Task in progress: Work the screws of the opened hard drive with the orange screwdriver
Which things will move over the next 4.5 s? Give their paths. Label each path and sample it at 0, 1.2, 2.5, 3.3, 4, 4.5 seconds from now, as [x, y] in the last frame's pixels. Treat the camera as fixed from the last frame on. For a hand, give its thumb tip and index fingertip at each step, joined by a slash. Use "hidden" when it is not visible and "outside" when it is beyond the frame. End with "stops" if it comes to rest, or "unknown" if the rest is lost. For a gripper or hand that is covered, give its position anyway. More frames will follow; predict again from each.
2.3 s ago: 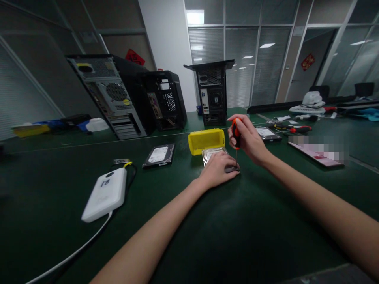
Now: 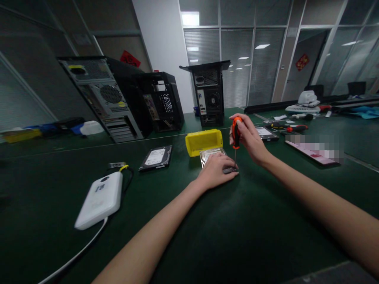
right hand: [239, 123]/[231, 120] [242, 120]/[234, 120] [243, 116]/[235, 125] [236, 123]/[236, 126] [240, 119]/[228, 127] [233, 124]/[235, 128]

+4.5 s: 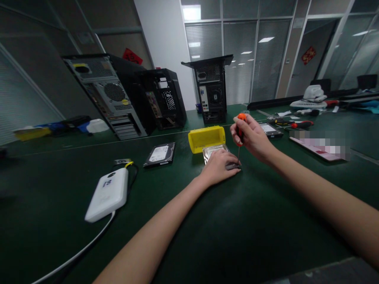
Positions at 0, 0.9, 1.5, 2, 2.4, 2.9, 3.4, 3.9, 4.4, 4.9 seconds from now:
right hand: [236, 120]/[238, 123] [243, 116]/[236, 119] [235, 124]/[235, 114] [243, 116]/[233, 115] [245, 115]/[237, 116] [239, 122]/[241, 115] [244, 116]/[233, 114] [242, 118]/[237, 119] [239, 120]/[235, 115] [243, 119]/[234, 117]

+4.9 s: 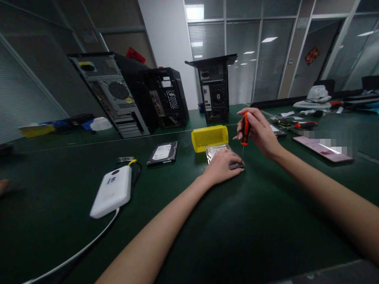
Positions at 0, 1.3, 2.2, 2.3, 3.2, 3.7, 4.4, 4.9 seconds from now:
right hand: [249, 117]/[240, 115] [251, 116]/[242, 117] [244, 121]/[240, 117] [247, 119]/[239, 117] [242, 123]/[241, 121] [243, 120]/[240, 117] [246, 118]/[244, 118] [250, 117]/[247, 119]

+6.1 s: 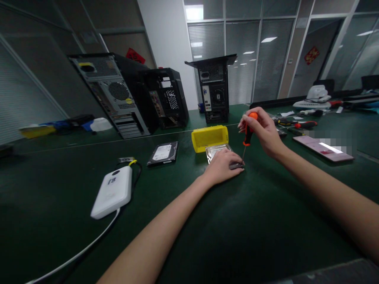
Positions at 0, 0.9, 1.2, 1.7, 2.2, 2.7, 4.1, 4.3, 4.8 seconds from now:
right hand: [246, 119]/[246, 119] [251, 116]/[242, 113] [247, 119]/[242, 114] [251, 116]/[243, 106] [242, 121]/[244, 119] [245, 118]/[245, 116] [247, 117]/[244, 115] [256, 113]/[244, 115] [250, 116]/[244, 118]

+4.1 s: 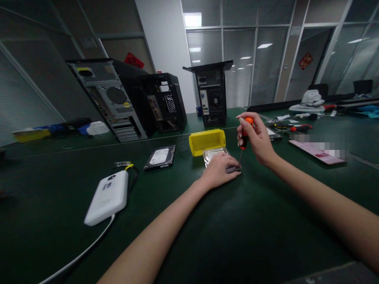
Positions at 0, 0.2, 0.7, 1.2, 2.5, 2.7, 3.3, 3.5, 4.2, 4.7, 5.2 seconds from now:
right hand: [242, 122]/[240, 120] [251, 118]/[240, 120] [245, 122]/[240, 123] [242, 124]/[240, 119] [241, 124]/[241, 120] [252, 118]/[240, 122] [242, 126]/[243, 123] [242, 125]/[241, 119] [244, 124]/[244, 123] stops

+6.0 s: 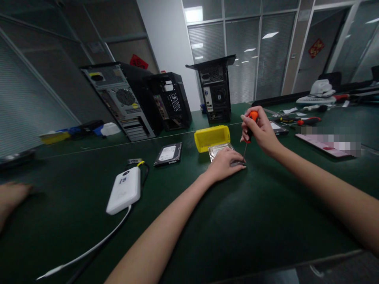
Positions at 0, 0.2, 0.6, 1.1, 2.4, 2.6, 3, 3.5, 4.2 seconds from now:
right hand: [244, 120]/[247, 117] [245, 119]/[242, 115] [246, 117]/[243, 117] [247, 117]/[245, 109] [243, 122]/[244, 117] [253, 116]/[245, 117] [248, 120]/[248, 118] [244, 123]/[243, 117] [250, 115]/[245, 118]

